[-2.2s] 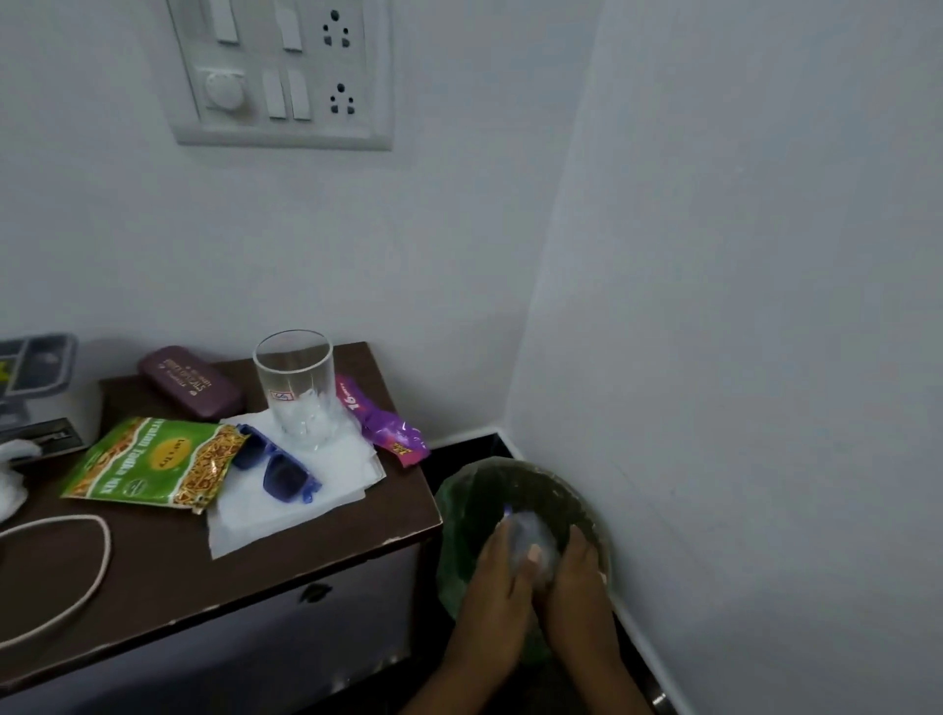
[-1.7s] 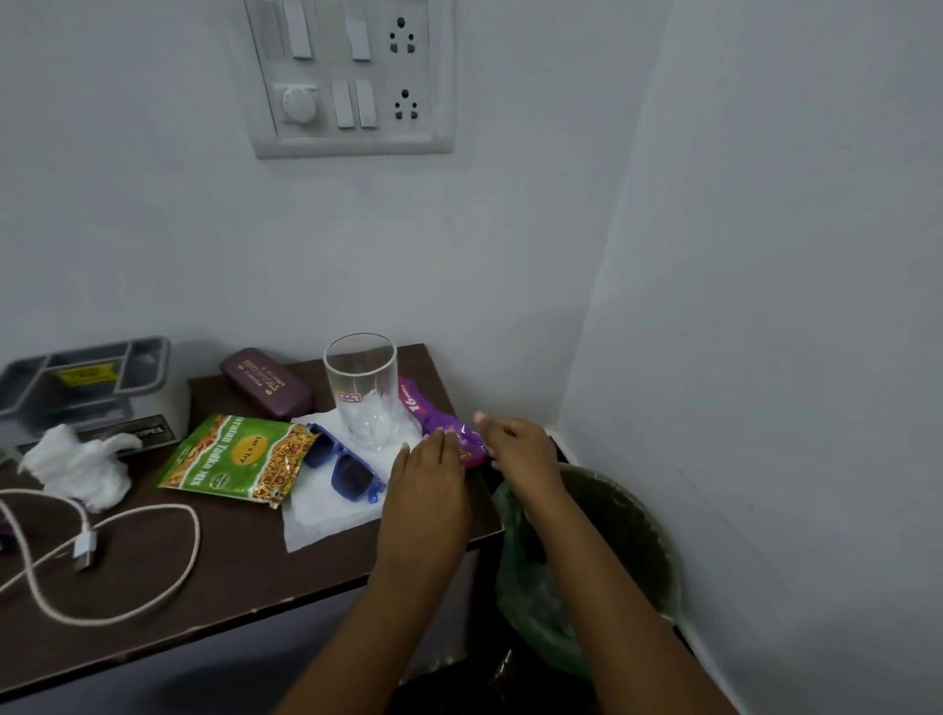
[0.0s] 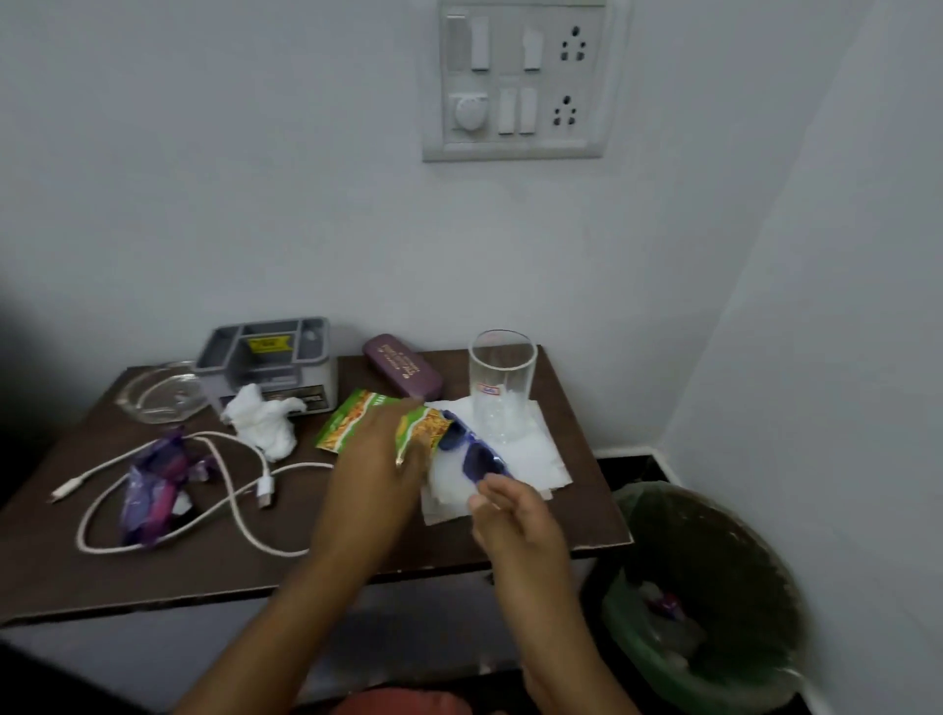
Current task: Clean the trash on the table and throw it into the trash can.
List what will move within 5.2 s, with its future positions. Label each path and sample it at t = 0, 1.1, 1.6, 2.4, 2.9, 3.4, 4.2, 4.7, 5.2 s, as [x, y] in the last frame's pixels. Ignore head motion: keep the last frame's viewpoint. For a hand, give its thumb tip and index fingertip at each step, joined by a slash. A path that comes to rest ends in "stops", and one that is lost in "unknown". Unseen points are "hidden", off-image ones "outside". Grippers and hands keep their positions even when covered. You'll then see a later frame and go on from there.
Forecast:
green snack packet: hidden [713, 517] [663, 604] stops
crumpled dark purple wrapper: [162, 484] [162, 484] [162, 484] [179, 465] [349, 507] [716, 586] [692, 616] [676, 635] [676, 635]
crumpled white tissue: [262, 420] [262, 420] [262, 420] [262, 420] [262, 420] [262, 420] [258, 420] [282, 405] [656, 564]

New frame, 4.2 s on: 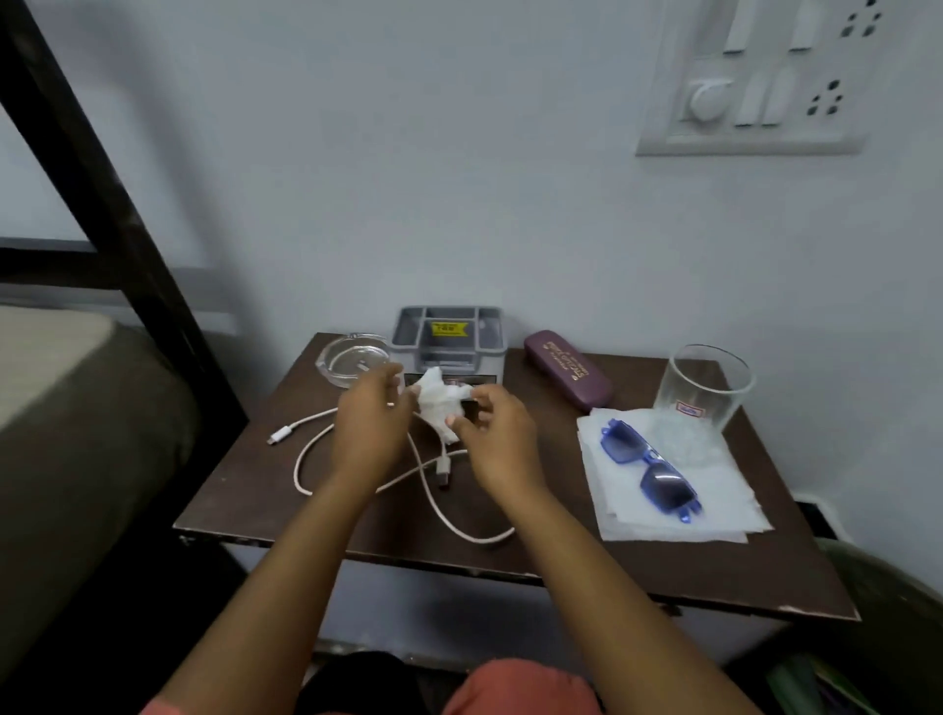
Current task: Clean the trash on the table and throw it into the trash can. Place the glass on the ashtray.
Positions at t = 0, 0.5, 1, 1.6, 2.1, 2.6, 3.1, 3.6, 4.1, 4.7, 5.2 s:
crumpled white tissue: [439, 401] [472, 392] [929, 664] outside outside outside outside hidden hidden hidden hidden
clear drinking glass: [698, 400] [698, 400] [698, 400] [698, 400] [698, 400] [698, 400] [698, 400] [695, 398] [713, 377] [417, 269] [343, 317]
left hand: [410, 389]/[401, 370] [464, 392]/[473, 385] [900, 675]/outside outside/[872, 641] [606, 545]/[616, 501] [346, 488]/[333, 448] [448, 499]/[417, 446] [713, 430]/[696, 376] [733, 419]/[707, 366] [438, 307]/[394, 268] [355, 333]/[326, 311]
right hand: [453, 417]/[462, 393] [473, 402]/[473, 374] [929, 673]/[938, 661] outside [714, 578]/[717, 563] [419, 507]/[403, 475] [507, 488]/[499, 445] [683, 436]/[714, 394] [692, 423]/[720, 377] [402, 322]/[431, 256] [332, 345]/[363, 295]

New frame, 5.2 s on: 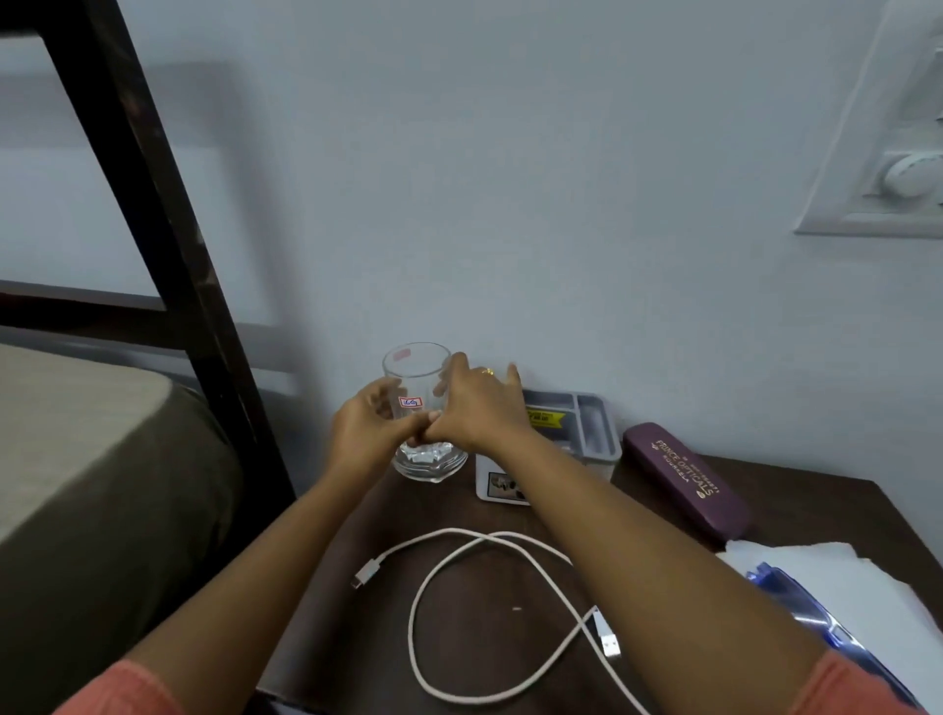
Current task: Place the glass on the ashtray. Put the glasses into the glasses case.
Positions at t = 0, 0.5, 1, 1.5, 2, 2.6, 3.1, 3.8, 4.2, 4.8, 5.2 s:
clear drinking glass: [418, 395] [423, 398] [424, 402] [420, 401] [398, 418] [608, 470] [844, 461] [802, 448] [817, 450] stops
glass ashtray: [430, 458] [430, 458] [430, 458] [426, 448] [404, 468] [613, 559] [834, 525] [795, 498] stops
left hand: [434, 418]/[401, 387] [443, 425]/[414, 391] [373, 442]/[374, 431] [397, 425]/[398, 433] [364, 448]/[360, 457] [544, 496]/[548, 512] [751, 477]/[761, 504] [738, 449]/[730, 460] [731, 443]/[722, 433] outside/[754, 695] outside/[757, 657]
right hand: [408, 431]/[444, 372] [423, 433]/[461, 374] [461, 487]/[448, 471] [441, 477]/[426, 474] [429, 491]/[418, 481] [661, 617]/[633, 602] [868, 592]/[832, 559] [819, 536]/[807, 532] [878, 542]/[855, 513] [914, 691]/[891, 609] outside

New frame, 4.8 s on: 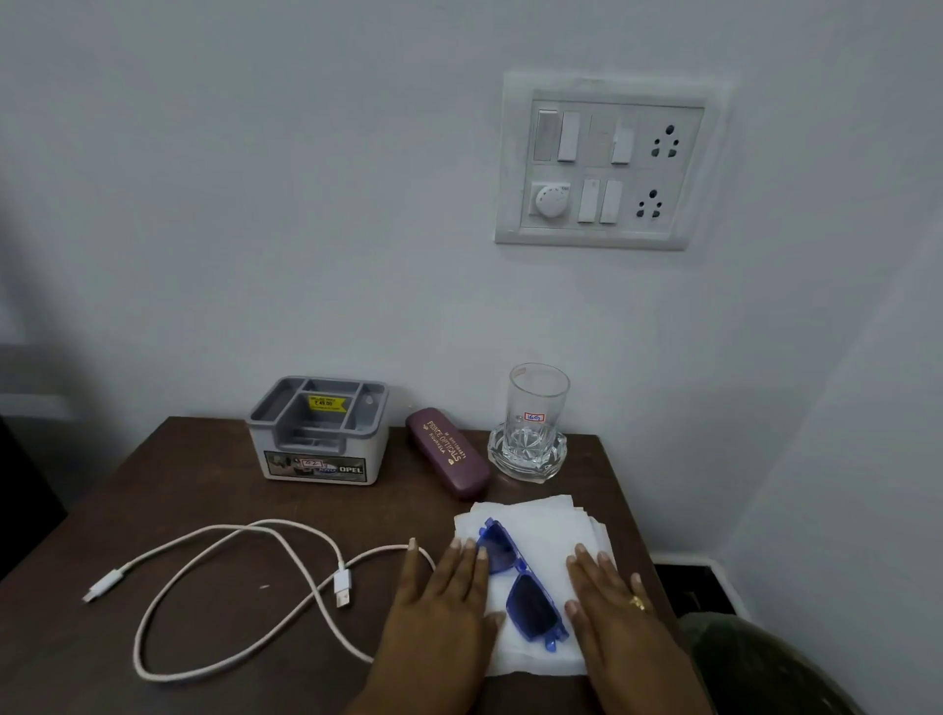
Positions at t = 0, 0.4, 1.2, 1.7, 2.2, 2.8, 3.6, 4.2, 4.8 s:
grey storage box: [320, 429] [320, 429] [308, 429] [244, 433] stops
maroon glasses case: [448, 451] [448, 451] [448, 451] [448, 451] [426, 437] [309, 577] [315, 616] [318, 609] [337, 604]
white USB cable: [273, 594] [273, 594] [273, 594] [273, 594] [273, 594] [183, 572] [182, 526] [3, 611] [3, 611]
left hand: [496, 642]/[470, 616] [466, 616]/[461, 583] [242, 415]/[270, 418] [168, 419]/[197, 427] [311, 513]/[327, 488] [341, 602]/[362, 569] [267, 559]/[296, 521] [277, 673]/[282, 576] [275, 652]/[284, 573]
right hand: [566, 582]/[564, 526] [582, 595]/[586, 540] [356, 440]/[362, 432] [298, 441]/[310, 432] [412, 455]/[437, 419] [294, 630]/[315, 554] [309, 654]/[310, 574] [329, 621]/[308, 564] [301, 616]/[325, 546]

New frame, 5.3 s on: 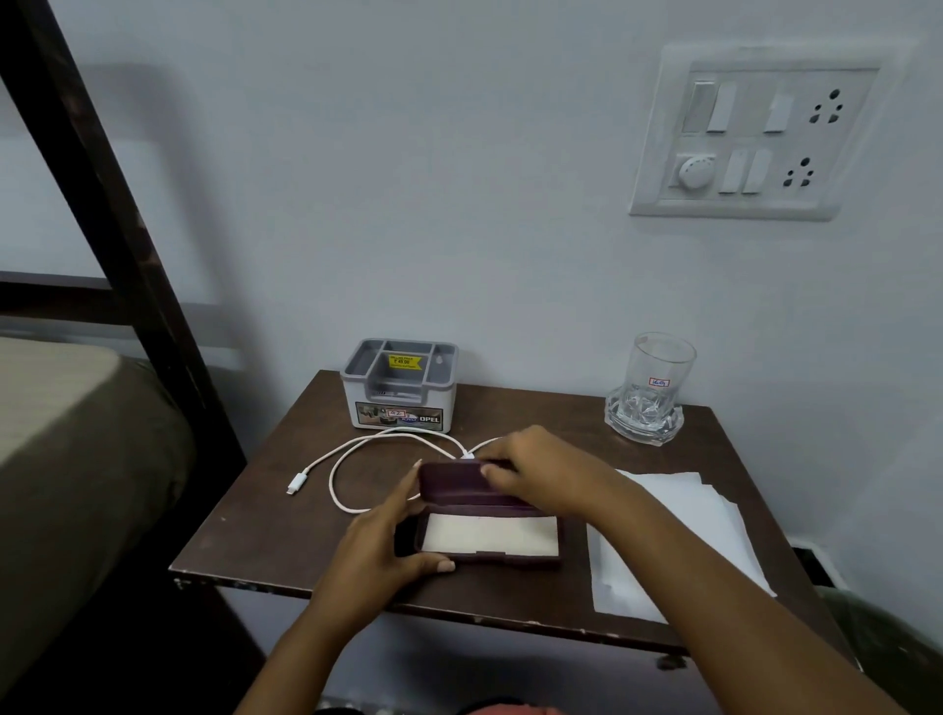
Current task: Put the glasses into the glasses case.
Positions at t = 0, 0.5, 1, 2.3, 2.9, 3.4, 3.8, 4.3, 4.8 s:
blue sunglasses: [652, 536] [652, 536] [649, 539] [474, 526] [484, 527] hidden hidden hidden hidden
left hand: [454, 574]/[430, 457] [454, 564]/[421, 461] [453, 559]/[421, 459] [454, 561]/[424, 458] [451, 559]/[414, 453] [455, 545]/[445, 488] [453, 535]/[445, 494] [453, 549]/[444, 506] [453, 560]/[444, 497]
right hand: [482, 468]/[482, 483] [493, 450]/[482, 438] [672, 525]/[668, 532] [494, 506]/[485, 508] [504, 447]/[502, 466] [511, 514]/[488, 486] [509, 532]/[491, 493] [506, 547]/[493, 506] [502, 552]/[490, 498]

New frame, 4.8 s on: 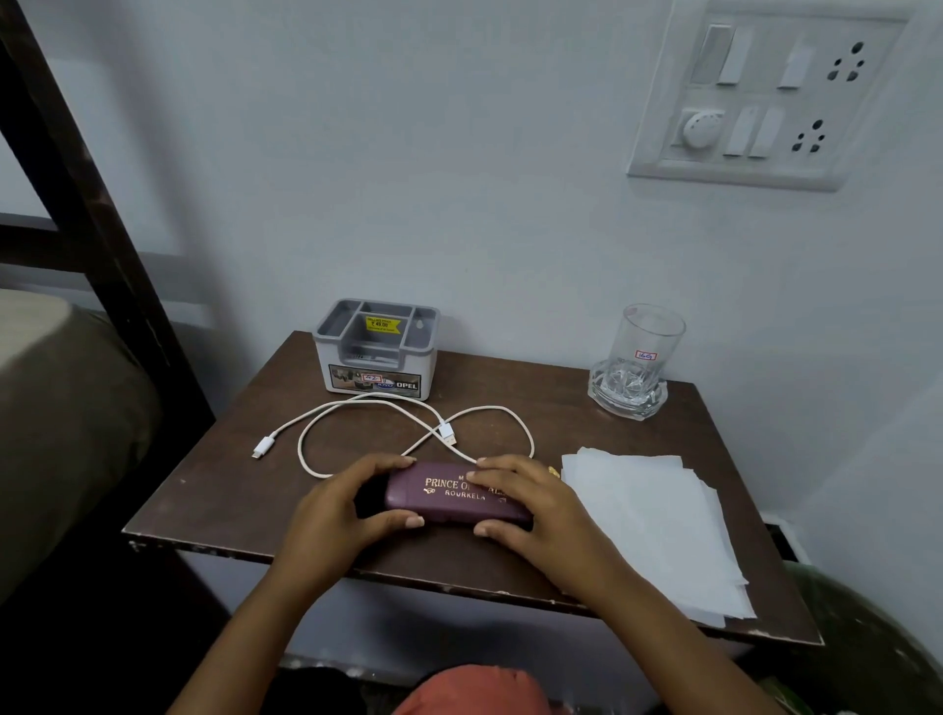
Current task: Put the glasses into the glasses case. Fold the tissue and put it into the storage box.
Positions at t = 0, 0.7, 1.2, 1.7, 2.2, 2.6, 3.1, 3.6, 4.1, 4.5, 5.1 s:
maroon glasses case: [458, 494] [544, 472] [688, 508] [622, 502] [454, 487] [606, 468] [663, 479] stops
stack of flat white tissues: [656, 532] [656, 532] [673, 545] [597, 525] [399, 495] [388, 500] stops
left hand: [423, 530]/[417, 466] [469, 498]/[457, 443] [631, 506]/[610, 484] [567, 503]/[566, 459] [361, 487]/[344, 448] [562, 469]/[545, 407] [612, 491]/[600, 437] [423, 485]/[425, 460] [415, 453]/[425, 429] [432, 452]/[435, 407] [423, 453]/[426, 449]
right hand: [475, 523]/[465, 469] [556, 515]/[556, 443] [685, 552]/[710, 496] [621, 544]/[646, 491] [456, 526]/[468, 468] [607, 511]/[620, 452] [672, 513]/[677, 460] [533, 511]/[535, 492] [456, 437]/[452, 430] [450, 449]/[448, 446] [443, 430]/[437, 429]

